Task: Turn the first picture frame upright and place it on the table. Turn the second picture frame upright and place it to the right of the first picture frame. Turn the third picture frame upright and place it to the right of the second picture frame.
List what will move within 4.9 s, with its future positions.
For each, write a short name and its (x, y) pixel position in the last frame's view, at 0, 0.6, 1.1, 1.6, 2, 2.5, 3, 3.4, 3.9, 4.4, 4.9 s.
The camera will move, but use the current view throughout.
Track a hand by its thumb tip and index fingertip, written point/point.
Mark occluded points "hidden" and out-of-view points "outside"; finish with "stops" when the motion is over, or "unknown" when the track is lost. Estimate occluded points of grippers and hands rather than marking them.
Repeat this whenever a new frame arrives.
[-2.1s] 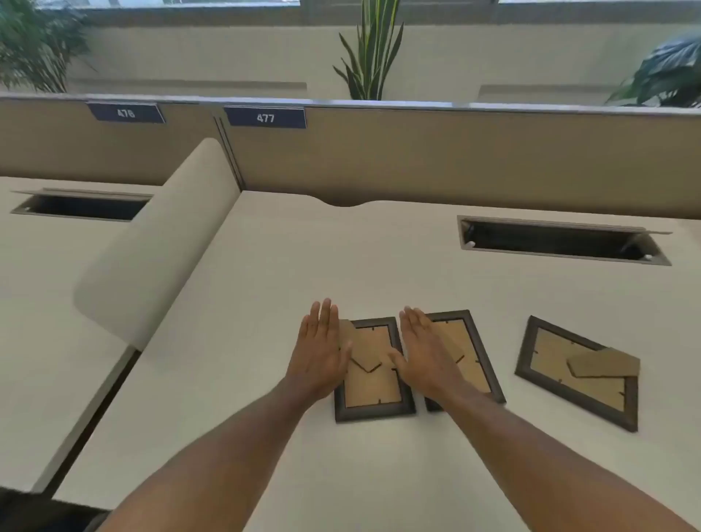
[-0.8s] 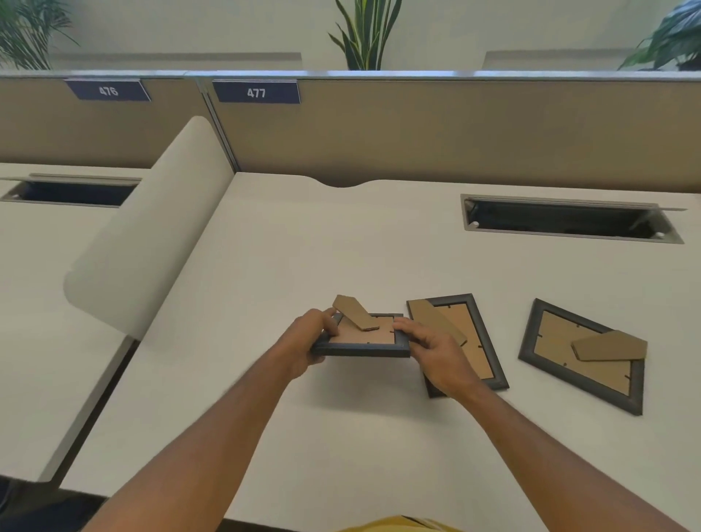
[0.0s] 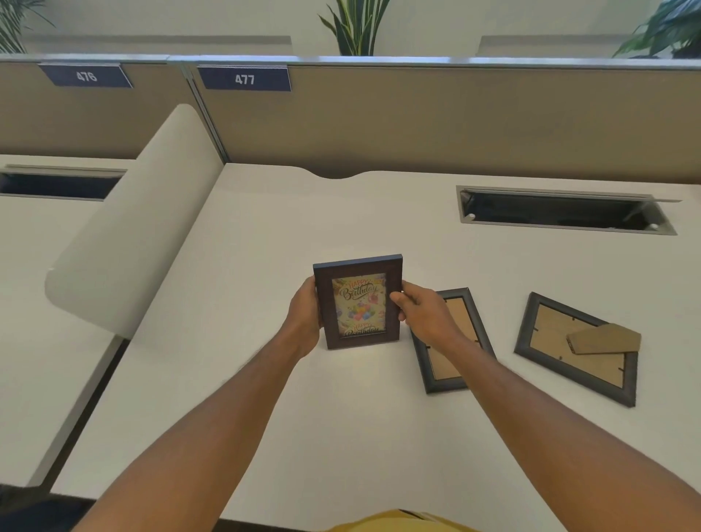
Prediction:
black picture frame with colorful floral print: (453, 340) (453, 340) (457, 339) (475, 334) (485, 315) (477, 290) (471, 286) stops
brown picture frame with donut print: (578, 348) (578, 348) (578, 348) (578, 348) (578, 348) (578, 348) (578, 348) (578, 348) (583, 345) (578, 339) (595, 319)
left hand: (316, 281)/(341, 281) (341, 342)/(339, 332) (438, 363)/(421, 330) (436, 340)/(445, 330) (451, 304)/(445, 305) (428, 252)/(450, 263) (422, 255)/(455, 267) (454, 315)/(441, 314) (558, 361)/(556, 338) (549, 368)/(537, 321) (596, 339)/(597, 323)
right hand: (396, 291)/(389, 284) (486, 326)/(483, 318) (491, 361)/(492, 338) (519, 359)/(507, 334) (532, 319)/(523, 307) (517, 268)/(506, 265) (508, 258)/(500, 248) (571, 291)/(569, 283) (642, 360)/(636, 354) (635, 358)/(641, 357) (634, 338)/(614, 324)

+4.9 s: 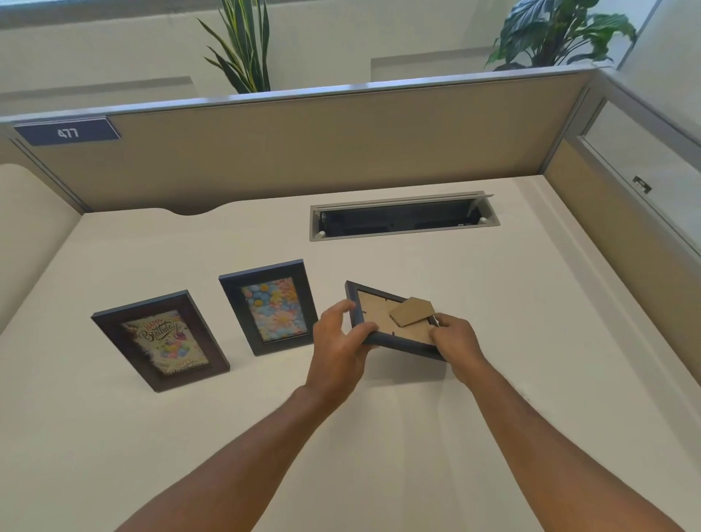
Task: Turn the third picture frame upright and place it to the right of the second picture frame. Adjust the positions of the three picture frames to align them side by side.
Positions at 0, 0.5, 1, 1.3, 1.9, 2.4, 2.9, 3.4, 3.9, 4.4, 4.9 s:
brown picture frame with birthday print: (164, 342) (164, 342) (164, 342) (164, 342) (164, 342) (164, 342) (164, 342) (167, 342) (164, 316) (150, 250) (148, 237)
brown picture frame with donut print: (395, 320) (402, 305) (404, 301) (397, 302) stops
left hand: (376, 342)/(376, 326) (400, 308)/(398, 274) (377, 313)/(376, 305) (379, 318)/(382, 301) (373, 310)/(376, 287) (333, 326)/(331, 307) (223, 354)/(225, 345) (144, 357)/(126, 340) (147, 326)/(146, 306) (134, 258)/(133, 239) (131, 243)/(129, 227)
right hand: (435, 331)/(423, 320) (419, 330)/(410, 310) (422, 315)/(420, 301) (418, 314)/(416, 298) (404, 309)/(409, 289) (418, 309)/(420, 295) (273, 338)/(264, 329) (204, 334)/(213, 312) (196, 307)/(191, 298) (178, 241)/(176, 237) (171, 228)/(171, 226)

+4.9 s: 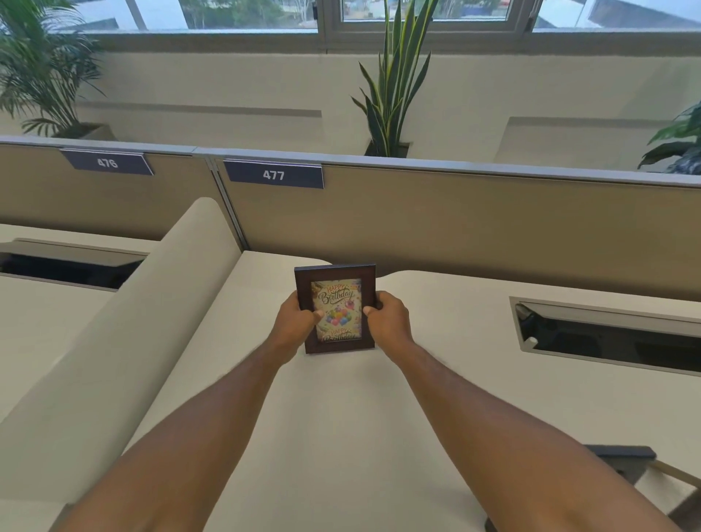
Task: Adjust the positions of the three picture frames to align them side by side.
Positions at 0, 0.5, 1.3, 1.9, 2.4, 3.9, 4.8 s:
black picture frame with colorful floral print: (608, 466) (608, 466) (608, 466) (581, 510) (565, 486) (414, 298) (396, 299)
left hand: (320, 314)/(318, 292) (309, 311)/(306, 290) (378, 445)/(359, 398) (528, 528)/(516, 471) (524, 491)/(527, 450) (395, 302)/(384, 285) (348, 327)/(350, 322)
right hand: (369, 305)/(366, 300) (359, 303)/(356, 297) (393, 407)/(385, 380) (616, 516)/outside (610, 468)/(607, 460) (446, 284)/(442, 279) (429, 284)/(425, 280)

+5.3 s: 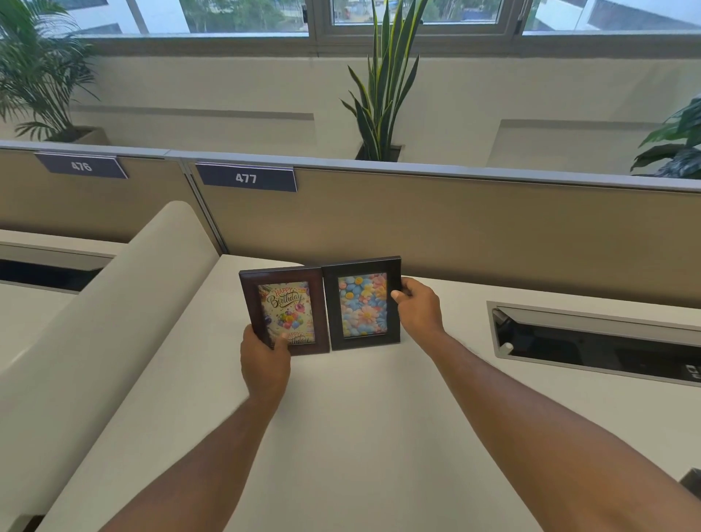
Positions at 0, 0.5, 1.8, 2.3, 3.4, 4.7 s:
brown picture frame with donut print: (693, 483) (693, 483) (670, 503) (637, 481) (443, 299) (426, 297)
left hand: (283, 336)/(263, 326) (288, 342)/(250, 333) outside/(642, 498) (677, 524)/(663, 481) (436, 312)/(441, 286) (432, 350)/(403, 324)
right hand: (396, 289)/(393, 283) (400, 298)/(408, 285) outside outside (488, 296)/(486, 285) (471, 291)/(470, 279)

